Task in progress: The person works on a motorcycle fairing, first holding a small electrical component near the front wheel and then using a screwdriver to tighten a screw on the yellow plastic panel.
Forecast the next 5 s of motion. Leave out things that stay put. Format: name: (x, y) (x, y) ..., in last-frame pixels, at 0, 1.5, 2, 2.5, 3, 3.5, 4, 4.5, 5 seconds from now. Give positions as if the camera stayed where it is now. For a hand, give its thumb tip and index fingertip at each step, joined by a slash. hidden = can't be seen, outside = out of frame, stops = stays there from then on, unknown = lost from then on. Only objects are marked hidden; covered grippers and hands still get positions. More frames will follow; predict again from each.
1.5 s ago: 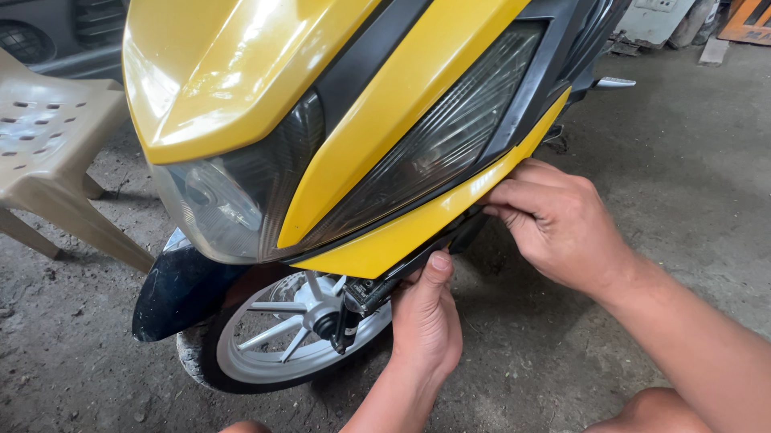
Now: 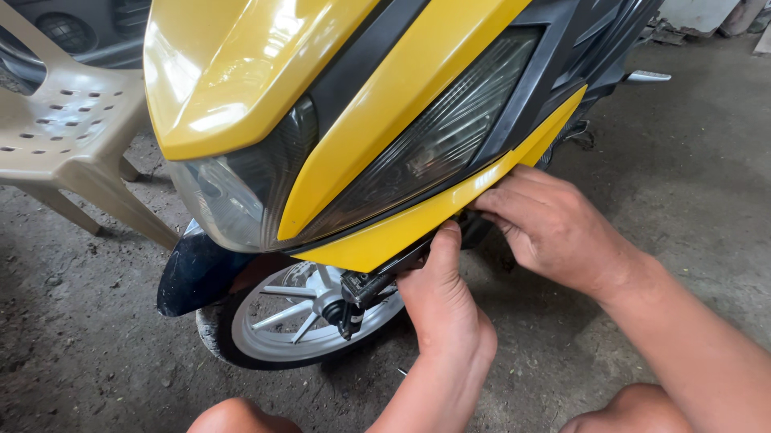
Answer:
black cable with round socket connector: (472, 213) (498, 197) (504, 194) (495, 194) (479, 205) (479, 205) (480, 206) (479, 203) hidden
left hand: (453, 226)/(429, 206) (496, 307)/(446, 228) (508, 288)/(433, 223) (458, 254)/(446, 213) (453, 249)/(450, 219) stops
right hand: (500, 218)/(471, 196) (469, 210)/(465, 195) (472, 208)/(470, 195) (480, 217)/(474, 196) (516, 211)/(495, 198) (519, 213)/(494, 200) (519, 201)/(495, 189) (502, 204)/(490, 187) (517, 207)/(494, 192)

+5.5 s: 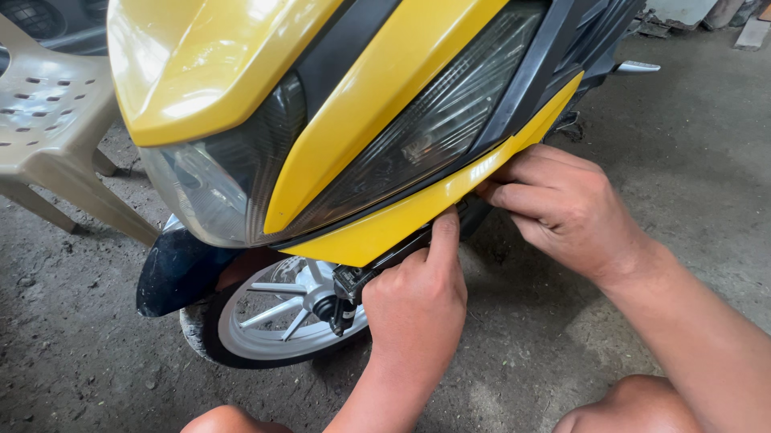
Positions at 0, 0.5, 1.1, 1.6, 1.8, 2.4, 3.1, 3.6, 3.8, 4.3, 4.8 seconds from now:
left hand: (444, 244)/(444, 203) (443, 268)/(442, 212) (452, 253)/(441, 204) (451, 252)/(440, 203) (447, 251)/(440, 207) (474, 262)/(442, 221) (425, 249)/(421, 241) (415, 251)/(416, 241) (405, 254)/(412, 234) (404, 245)/(403, 229) (397, 253)/(388, 236)
right hand: (502, 205)/(493, 196) (513, 210)/(496, 194) (518, 209)/(496, 196) (502, 208)/(477, 189) (506, 206)/(477, 193) (506, 217)/(472, 201) (506, 210)/(463, 193) (495, 205)/(468, 192) (489, 197)/(467, 187) (472, 222)/(468, 194) (482, 205)/(474, 183)

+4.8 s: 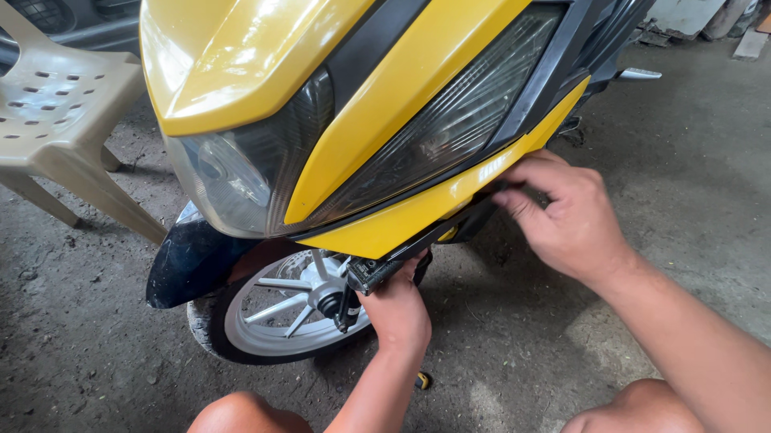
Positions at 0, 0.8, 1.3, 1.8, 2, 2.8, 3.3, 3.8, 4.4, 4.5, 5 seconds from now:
black cable with round socket connector: hidden hidden hidden hidden hidden hidden hidden (486, 264) (489, 258) (488, 257) (475, 250)
black cable with plug connector: hidden (459, 276) (467, 266) (459, 267) (450, 261) (458, 282) (458, 277) (462, 253) (464, 246) (464, 247) (454, 265)
left hand: (409, 251)/(400, 234) (448, 241)/(455, 232) (458, 236)/(463, 233) (452, 237)/(450, 226) (433, 238)/(429, 224) (442, 268)/(434, 253) (422, 265)/(428, 242) (450, 258)/(444, 249) (455, 253)/(456, 234) (454, 254)/(455, 223) (428, 246)/(434, 242)
right hand: (496, 204)/(488, 183) (522, 210)/(487, 186) (522, 213)/(484, 186) (505, 218)/(474, 205) (512, 223)/(474, 195) (458, 271)/(442, 258) (474, 283)/(455, 271) (476, 278)/(463, 261) (480, 268)/(465, 251) (478, 267)/(458, 244) (474, 276)/(463, 258)

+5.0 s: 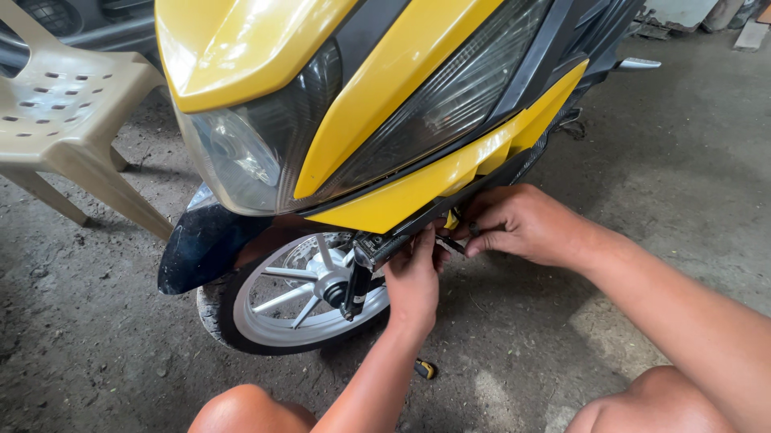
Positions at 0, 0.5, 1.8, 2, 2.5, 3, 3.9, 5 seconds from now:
black cable with round socket connector: (473, 229) (483, 243) (477, 229) (479, 228) (472, 227) (472, 225) stops
black cable with plug connector: (453, 244) (461, 251) (454, 235) (452, 234) (452, 231) (453, 231) (450, 228) (449, 221)
left hand: (428, 226)/(433, 222) (454, 250)/(446, 245) (444, 239)/(438, 231) (441, 237)/(434, 227) (439, 236)/(437, 224) (439, 237)/(435, 221) (444, 235)/(440, 219) (460, 234)/(457, 236)
right hand: (472, 254)/(461, 237) (493, 249)/(471, 235) (489, 241)/(485, 232) (489, 238)/(481, 228) (492, 228)/(486, 224) (484, 227)/(476, 221) (479, 227)/(469, 226) (480, 231)/(476, 224)

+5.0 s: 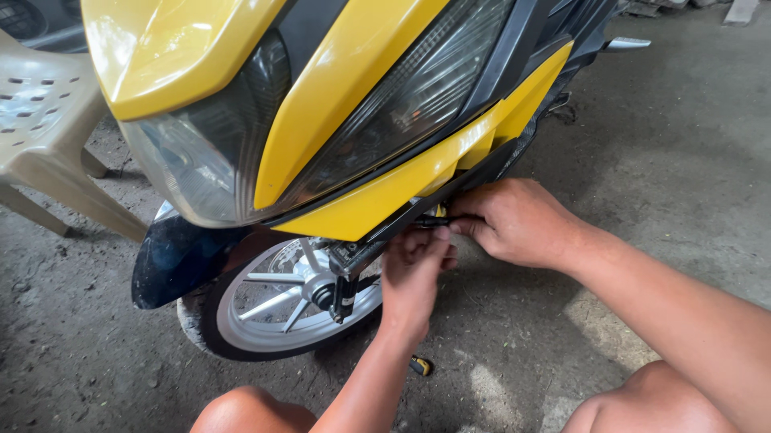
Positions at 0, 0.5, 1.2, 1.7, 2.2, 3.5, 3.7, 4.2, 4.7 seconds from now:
left hand: (440, 234)/(438, 236) (436, 227)/(433, 225) (435, 227)/(429, 227) (445, 226)/(440, 218) (442, 230)/(438, 225) (434, 218)/(433, 225) (438, 222)/(439, 225) (443, 230)/(437, 218) (424, 209)/(424, 204)
right hand: (461, 230)/(457, 223) (462, 228)/(458, 222) (456, 246)/(449, 235) (465, 229)/(458, 221) (471, 231)/(460, 224) (461, 228)/(452, 226) (461, 228)/(455, 223) (459, 224)/(451, 218) (483, 182)/(475, 148)

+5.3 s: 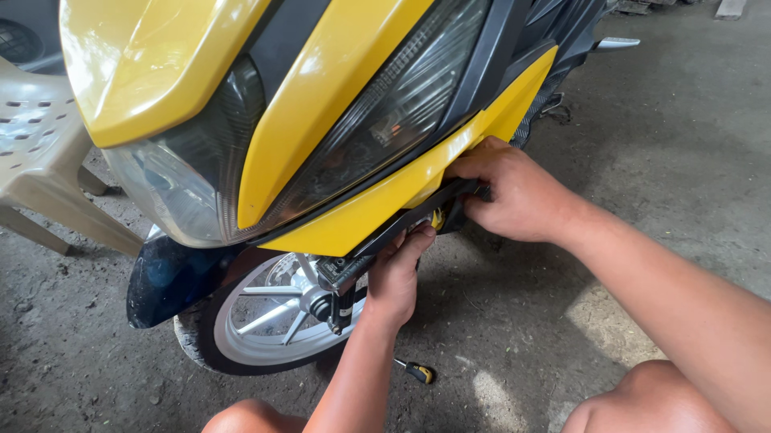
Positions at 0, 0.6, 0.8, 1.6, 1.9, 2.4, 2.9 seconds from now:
left hand: (428, 233)/(425, 211) (365, 264)/(394, 225) (383, 257)/(395, 230) (415, 241)/(421, 230) (414, 242)/(417, 223) (417, 236)/(417, 216) (409, 247)/(417, 228)
right hand: (473, 204)/(444, 175) (458, 189)/(441, 183) (450, 191)/(442, 190) (453, 197)/(440, 183) (444, 216)/(437, 180) (446, 212)/(437, 185) (447, 216)/(439, 191)

